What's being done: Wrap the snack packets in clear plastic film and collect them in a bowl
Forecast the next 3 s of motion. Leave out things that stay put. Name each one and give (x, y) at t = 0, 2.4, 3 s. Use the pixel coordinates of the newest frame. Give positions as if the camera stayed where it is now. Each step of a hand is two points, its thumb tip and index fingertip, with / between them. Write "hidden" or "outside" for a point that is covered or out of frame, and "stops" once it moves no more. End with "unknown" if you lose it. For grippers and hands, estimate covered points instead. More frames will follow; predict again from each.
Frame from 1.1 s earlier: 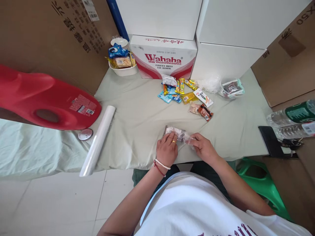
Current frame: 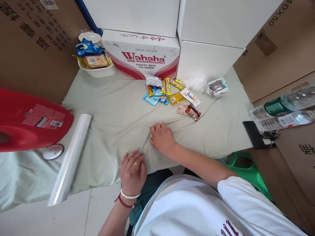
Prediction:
white square bowl: (97, 68) (107, 87) (177, 87)
pale orange cracker packet: (96, 61) (98, 89) hidden
dark blue snack packet: (89, 49) (95, 71) (180, 64)
left hand: (141, 161)/(147, 157) (109, 100)/(111, 99) (163, 89)/(160, 93)
right hand: (150, 138)/(153, 131) (227, 134)/(225, 126) (227, 134)/(224, 131)

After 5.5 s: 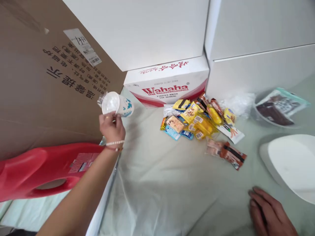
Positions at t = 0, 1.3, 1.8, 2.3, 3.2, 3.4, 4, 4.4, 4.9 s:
white paper cup with blue print: (117, 106) (197, 217) (205, 214) (195, 220) outside outside stops
crumpled wad of clear plastic film: (109, 103) (195, 203) (293, 115) (265, 109) (240, 104) (240, 104) (237, 104) (249, 154) (244, 136)
clear plastic film sheet: hidden hidden hidden hidden hidden hidden hidden (243, 183) (196, 212)
left hand: (119, 116)/(118, 114) (188, 225)/(191, 223) (194, 234)/outside outside (187, 226)/(192, 222) (173, 216)/(175, 211) (172, 209)/(175, 204) (189, 223)/(190, 204) (196, 216)/(187, 192)

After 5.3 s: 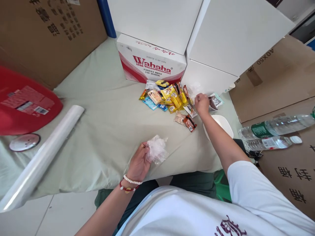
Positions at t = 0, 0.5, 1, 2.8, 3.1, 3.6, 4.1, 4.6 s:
clear plastic film sheet: (157, 149) (159, 144) (170, 131) (166, 137) (175, 148) (158, 149) (156, 144) (158, 150)
left hand: (150, 145)/(149, 145) (152, 141)/(150, 142) (158, 137)/(155, 140) (145, 132)/(138, 136) (147, 134)/(140, 138) (143, 140)/(137, 142) (160, 147)/(156, 150) (144, 140)/(146, 147)
right hand: (196, 98)/(194, 96) (190, 99)/(192, 96) (187, 126)/(186, 123) unknown

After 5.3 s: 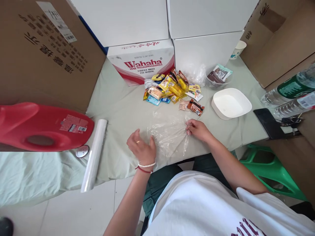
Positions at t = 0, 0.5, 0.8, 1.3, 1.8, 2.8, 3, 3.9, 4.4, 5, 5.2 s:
left hand: (152, 135)/(144, 130) (160, 145)/(155, 133) (160, 145)/(154, 132) (152, 139)/(151, 129) (151, 139)/(150, 129) (152, 139)/(150, 128) stops
right hand: (188, 128)/(185, 125) (202, 120)/(200, 118) (179, 142)/(172, 132) (197, 140)/(191, 135) (188, 102)/(186, 100) (167, 143)/(163, 137) (169, 141)/(163, 137) (172, 100)/(168, 88) (172, 88)/(167, 78) (174, 83)/(172, 80) (172, 91)/(171, 86)

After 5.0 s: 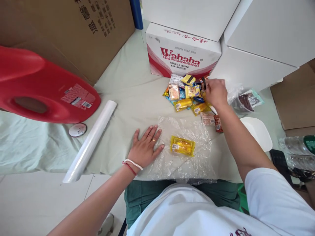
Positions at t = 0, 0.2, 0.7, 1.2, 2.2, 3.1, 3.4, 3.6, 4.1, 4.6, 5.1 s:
clear plastic film sheet: (182, 149) (182, 149) (182, 149) (182, 149) (182, 149) (182, 149) (182, 149) (182, 149) (182, 149) (182, 149) (188, 156)
yellow snack packet with barcode: (183, 146) (183, 146) (183, 146) (183, 146) (183, 146) (183, 146) (183, 146) (183, 146) (183, 146) (184, 154) hidden
long white snack packet: (220, 112) (220, 112) (220, 112) (220, 112) (220, 112) (239, 110) (223, 132) (192, 147) (180, 150) (191, 147) (188, 151)
brown and orange snack packet: (219, 124) (219, 124) (219, 124) (219, 124) (222, 131) (225, 133) stops
left hand: (163, 146)/(162, 130) (163, 145)/(162, 130) (163, 145)/(163, 129) (163, 145)/(163, 130) (163, 145)/(161, 130) (163, 145)/(162, 130) (163, 145)/(162, 130) (163, 145)/(162, 130) (164, 148)/(162, 131) (163, 162)/(161, 136) (162, 157)/(168, 151)
right hand: (203, 91)/(201, 87) (196, 98)/(196, 92) (222, 93)/(222, 84) (229, 110)/(225, 109) (226, 134)/(222, 126) (227, 116)/(225, 114) (234, 130)/(226, 126) (202, 141)/(195, 140) (178, 155)/(177, 140) (188, 155)/(187, 141) (188, 157)/(185, 144)

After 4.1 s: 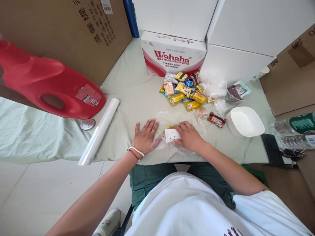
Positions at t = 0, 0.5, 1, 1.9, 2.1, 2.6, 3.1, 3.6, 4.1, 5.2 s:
clear plastic film sheet: (175, 138) (175, 138) (183, 142) (181, 143) (182, 142) (181, 137) (185, 141) (184, 139) (184, 139) (176, 129)
yellow snack packet with barcode: (172, 128) (179, 137) hidden hidden (185, 132) (200, 129) hidden hidden hidden (182, 138)
long white snack packet: (175, 135) (186, 132) (183, 137) (186, 134) (188, 128) (203, 127) (178, 131) (177, 135) (179, 137) (184, 130)
left hand: (162, 136)/(160, 122) (161, 148)/(159, 126) (160, 142)/(166, 139) (164, 139)/(158, 125) (164, 143)/(171, 132) (168, 150)/(168, 132) (169, 158)/(168, 132) (169, 158)/(167, 131) (164, 154)/(165, 132) (157, 125)/(155, 124)
right hand: (175, 141)/(173, 128) (184, 141)/(182, 129) (184, 143)/(181, 132) (188, 140)/(186, 131) (188, 134)/(188, 128) (201, 132)/(201, 128) (183, 136)/(181, 128) (181, 141)/(178, 130) (180, 145)/(179, 128) (192, 127)/(190, 123)

